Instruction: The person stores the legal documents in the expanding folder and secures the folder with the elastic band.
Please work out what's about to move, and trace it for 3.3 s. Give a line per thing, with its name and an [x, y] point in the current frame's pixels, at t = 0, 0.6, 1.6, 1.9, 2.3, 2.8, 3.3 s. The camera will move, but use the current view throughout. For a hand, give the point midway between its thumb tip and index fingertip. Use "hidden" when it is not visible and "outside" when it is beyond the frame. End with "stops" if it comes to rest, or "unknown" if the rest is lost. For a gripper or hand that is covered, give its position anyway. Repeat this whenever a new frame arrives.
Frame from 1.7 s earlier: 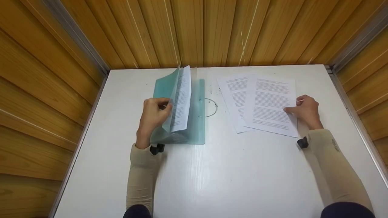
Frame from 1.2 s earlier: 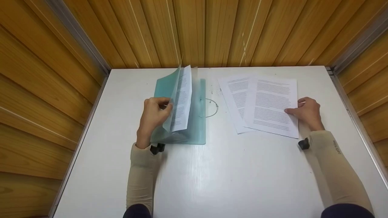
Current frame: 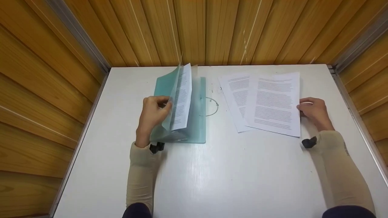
white printed document: [273, 104] [274, 102] [274, 99] [272, 98] [267, 97] [263, 96] hidden
right hand: [302, 106] [303, 107] [300, 106] [299, 104] [294, 102] [290, 101] unknown

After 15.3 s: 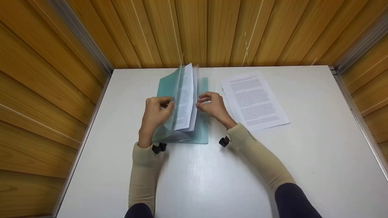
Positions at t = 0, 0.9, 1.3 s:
right hand: [201, 103] [221, 97] unknown

